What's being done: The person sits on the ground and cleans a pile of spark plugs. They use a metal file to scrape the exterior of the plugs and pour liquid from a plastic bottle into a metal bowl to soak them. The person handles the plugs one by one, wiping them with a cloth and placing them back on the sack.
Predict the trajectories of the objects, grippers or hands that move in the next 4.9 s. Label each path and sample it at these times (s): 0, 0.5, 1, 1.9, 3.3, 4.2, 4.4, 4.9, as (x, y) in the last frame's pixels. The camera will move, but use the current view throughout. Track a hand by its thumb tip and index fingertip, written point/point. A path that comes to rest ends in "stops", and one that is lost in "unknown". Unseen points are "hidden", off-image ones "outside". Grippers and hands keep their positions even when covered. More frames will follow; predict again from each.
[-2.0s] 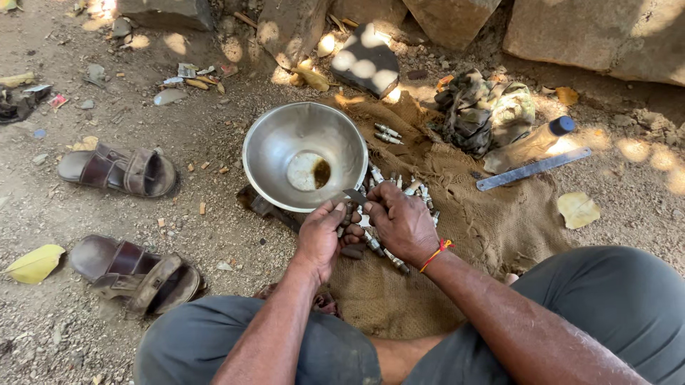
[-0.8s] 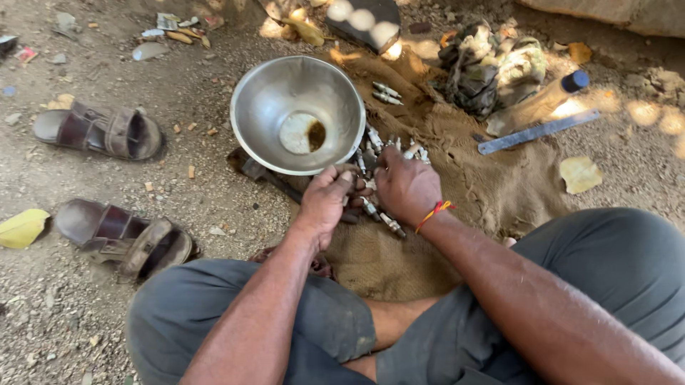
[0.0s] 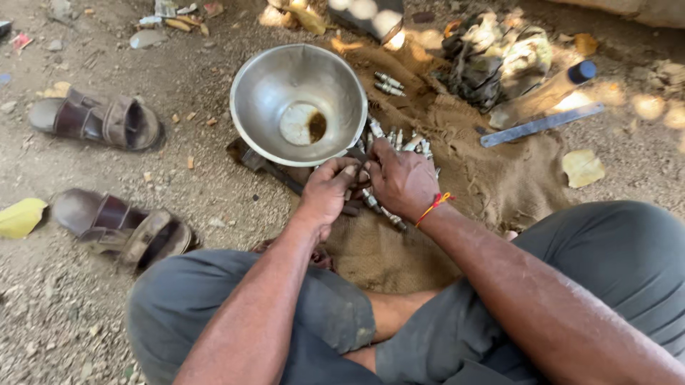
dirty spark plug: (351, 183) (350, 182) (351, 178) (348, 176) (354, 173) (353, 178) (344, 171) (339, 169)
left hand: (356, 167)/(362, 162) (350, 167)/(359, 163) (354, 164)/(359, 174) (349, 176)/(353, 152) (355, 174)/(360, 158) (355, 176)/(363, 159) (347, 169)/(356, 156) (343, 158)/(350, 141)
right hand: (372, 163)/(378, 155) (373, 159)/(380, 151) (367, 170)/(369, 164) (369, 167)/(375, 159) (524, 89)/(516, 78) (454, 187)/(446, 175) (494, 132)/(485, 122) (382, 191)/(379, 183)

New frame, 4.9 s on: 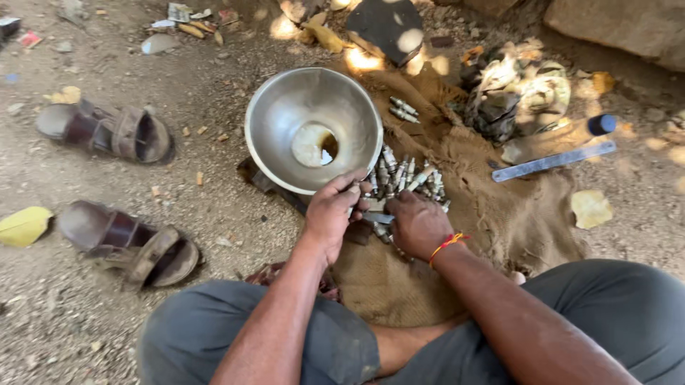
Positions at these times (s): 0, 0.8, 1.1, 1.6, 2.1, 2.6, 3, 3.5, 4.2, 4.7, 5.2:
short flat metal file blade: hidden (384, 154) (361, 168) (367, 160) (375, 156) (388, 151) (362, 164) (366, 155) (360, 163) (367, 161) (388, 149)
dirty spark plug: (353, 199) (351, 193) (358, 190) (364, 178) (364, 181) (367, 182) (363, 183) (361, 181) (357, 187) (361, 189) (364, 190)
left hand: (357, 190)/(365, 171) (351, 180)/(357, 165) (358, 183)/(368, 170) (358, 178)/(365, 168) (364, 187)/(366, 171) (368, 186)/(371, 170) (367, 185)/(368, 176) (357, 178)/(368, 165) stops
right hand: (393, 222)/(390, 213) (402, 170)/(404, 162) (375, 178)/(378, 172) (380, 166)/(385, 161) (386, 165)/(393, 159) (390, 161)/(399, 159) (376, 176)/(382, 169) (384, 163)/(386, 157) (376, 170)/(379, 165) (383, 168)/(386, 165) (393, 157)/(399, 155)

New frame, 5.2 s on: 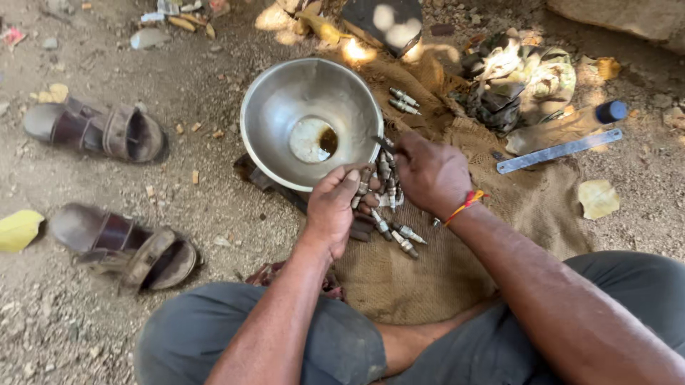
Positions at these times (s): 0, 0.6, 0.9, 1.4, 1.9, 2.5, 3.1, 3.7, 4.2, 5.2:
short flat metal file blade: (385, 144) (356, 158) (367, 146) (356, 162) (355, 163) (359, 163) (385, 133) (413, 140) (435, 145) (435, 145)
dirty spark plug: (361, 187) (357, 183) (353, 184) (353, 179) (351, 184) (355, 182) (351, 184) (348, 173) (354, 182) (353, 202)
left hand: (357, 173)/(368, 169) (353, 173)/(366, 171) (349, 171)/(362, 168) (352, 170)/(365, 171) (347, 174)/(360, 168) (355, 176)/(365, 170) (348, 174)/(360, 165) (350, 170)/(354, 159) (348, 175)/(355, 162) (374, 204)/(365, 200)
right hand: (390, 152)/(396, 151) (377, 165)/(378, 160) (383, 161)/(386, 154) (373, 172)/(376, 164) (371, 172)/(374, 165) (377, 168)/(383, 165) (396, 146)/(404, 142) (406, 155)/(409, 149) (367, 214)/(368, 201) (383, 194)/(388, 189)

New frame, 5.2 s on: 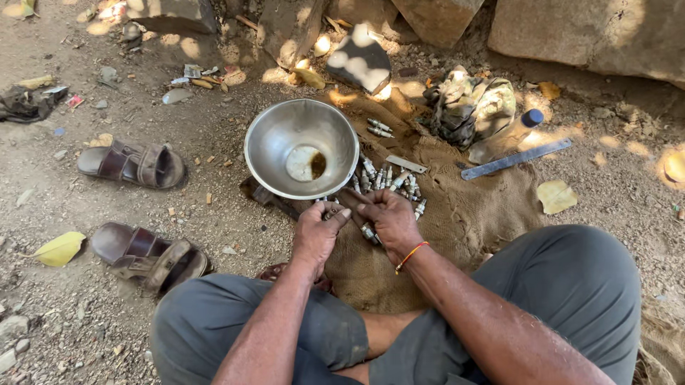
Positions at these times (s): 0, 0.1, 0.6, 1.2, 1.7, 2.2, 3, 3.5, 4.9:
dirty spark plug: (333, 214) (331, 215) (337, 222) (333, 219) (342, 220) (347, 229) (350, 234) (343, 229) (349, 232)
thin metal pick: (359, 198) (357, 199) (353, 207) (351, 206) (364, 202) (353, 212) (358, 213) (350, 212) (348, 215)
left hand: (349, 214)/(344, 212) (345, 212)/(341, 211) (348, 210)/(341, 210) (342, 208)/(337, 203) (342, 208)/(349, 205) (347, 215)/(353, 221) (348, 223)/(353, 230) (337, 218)/(344, 214) (343, 224)/(345, 217)
right hand: (359, 206)/(364, 203) (356, 209)/(361, 208) (351, 215)/(350, 217) (353, 209)/(354, 213) (366, 202)/(361, 203) (351, 210)/(350, 211) (354, 219)/(356, 220) stops

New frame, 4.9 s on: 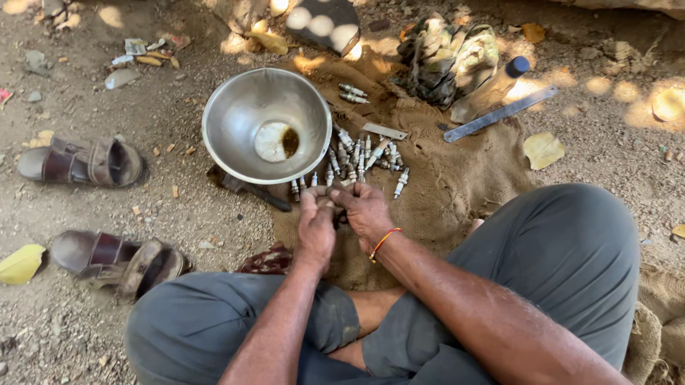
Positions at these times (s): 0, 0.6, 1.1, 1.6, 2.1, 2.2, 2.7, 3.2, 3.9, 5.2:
dirty spark plug: (335, 209) (331, 206) (331, 210) (332, 208) (334, 210) (339, 210) (333, 212) (336, 207) (350, 210) (337, 216)
thin metal pick: (333, 190) (328, 189) (341, 185) (332, 189) (342, 187) (344, 186) (353, 184) (344, 193) hidden hidden
left hand: (328, 201)/(329, 193) (325, 196)/(325, 187) (326, 197)/(324, 183) (324, 198)/(328, 189) (332, 204)/(340, 197) (334, 205)/(340, 195) (332, 203)/(338, 195) (332, 204)/(337, 201) (346, 210)/(346, 205) (338, 214)/(343, 213)
right hand: (333, 190)/(337, 195) (332, 189)/(337, 194) (342, 180)/(342, 184) (336, 188)/(332, 187) (329, 196)/(334, 199) (335, 188)/(339, 196) (353, 176)/(353, 179) (340, 195)/(343, 199) (357, 186)/(360, 194) (343, 203)/(350, 202)

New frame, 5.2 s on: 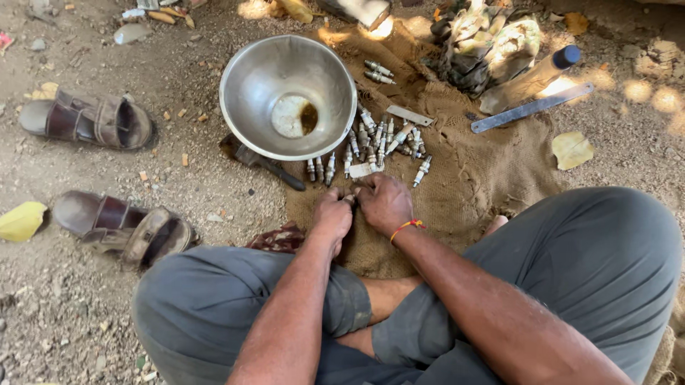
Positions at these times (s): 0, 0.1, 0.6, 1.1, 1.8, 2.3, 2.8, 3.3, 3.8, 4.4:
dirty spark plug: (349, 199) (347, 199) (349, 199) (350, 198) (351, 200) (350, 197) (356, 185) stops
left hand: (350, 197)/(354, 196) (348, 197)/(352, 194) (351, 196)/(342, 188) (350, 196)/(349, 194) (351, 198)/(348, 190) (350, 195)/(353, 194) (350, 183)/(353, 175) (357, 183)/(358, 174) (359, 184)/(359, 174) (347, 175)/(356, 174)
right hand: (358, 186)/(364, 185) (358, 188)/(364, 187) (361, 183)/(364, 179) (359, 191)/(367, 190) (360, 185)/(366, 185) (362, 181)/(368, 181) (361, 199)/(368, 198) (361, 205)/(368, 200) (363, 207)/(366, 201) (356, 206)/(363, 203)

